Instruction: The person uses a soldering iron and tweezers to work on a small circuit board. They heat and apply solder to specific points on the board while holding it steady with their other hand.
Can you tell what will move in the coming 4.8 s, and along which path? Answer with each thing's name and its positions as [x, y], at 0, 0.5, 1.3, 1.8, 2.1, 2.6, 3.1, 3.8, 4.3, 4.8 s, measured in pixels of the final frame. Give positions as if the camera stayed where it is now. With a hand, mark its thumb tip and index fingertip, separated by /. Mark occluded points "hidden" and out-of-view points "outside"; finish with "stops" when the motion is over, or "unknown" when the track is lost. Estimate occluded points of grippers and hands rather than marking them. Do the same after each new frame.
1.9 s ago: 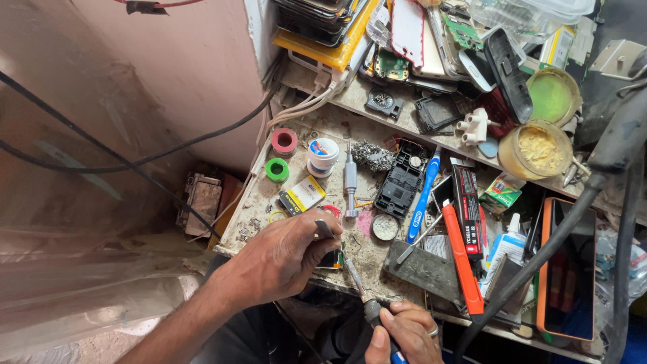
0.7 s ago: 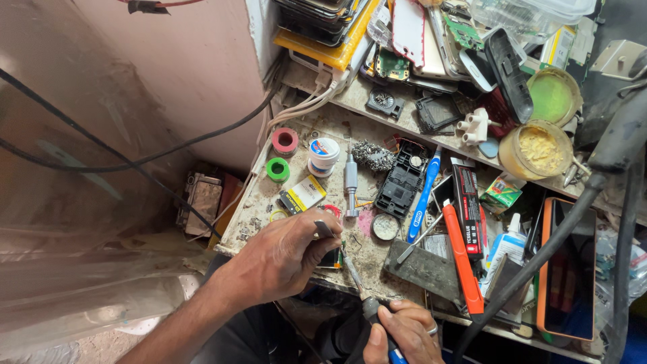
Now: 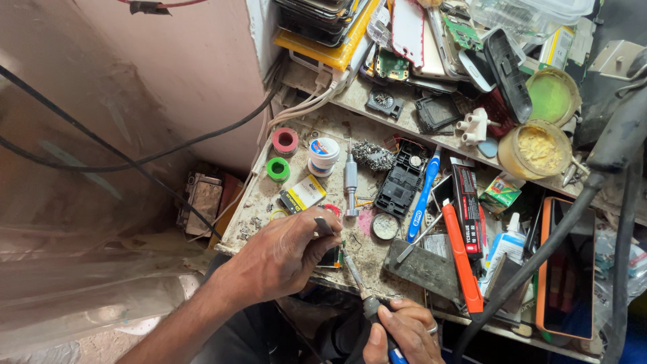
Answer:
blue-handled soldering iron: [371, 306] [369, 305] [370, 305] [371, 304] [371, 304] [372, 305] [378, 309] [377, 311] [377, 313] [381, 320]
metal tweezers: [325, 226] [325, 226] [324, 228] [324, 227] [324, 227] [324, 228] [320, 227] [312, 226] [309, 220] [300, 233]
left hand: [335, 243]/[331, 225] [335, 243]/[331, 225] [335, 244]/[331, 224] [335, 243]/[331, 225] [335, 245]/[331, 226] [335, 243]/[330, 225] [333, 243]/[327, 222] [326, 238]/[320, 220] [324, 233]/[320, 215] [313, 243]/[305, 223]
right hand: [374, 320]/[386, 311] [373, 321]/[384, 311] [375, 321]/[385, 310] [374, 319]/[385, 309] [372, 320]/[385, 309] [375, 320]/[385, 308] [381, 322]/[392, 312] [382, 325]/[391, 316] [377, 334]/[391, 323] [373, 335]/[384, 324]

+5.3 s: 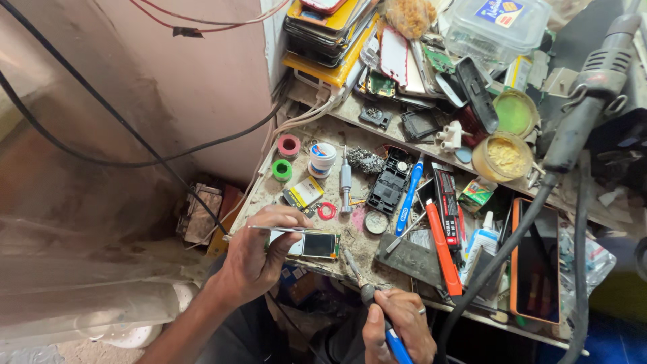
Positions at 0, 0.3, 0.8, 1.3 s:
blue-handled soldering iron: [370, 297] [366, 296] [367, 295] [417, 319]
metal tweezers: [283, 229] [282, 232] [283, 232] [346, 227]
left hand: [299, 234]/[291, 221] [300, 235]/[290, 222] [303, 237]/[292, 221] [348, 253]/[339, 194]
right hand: [375, 304]/[380, 294] [373, 306]/[377, 296] [374, 304]/[377, 294] [415, 336]/[433, 326]

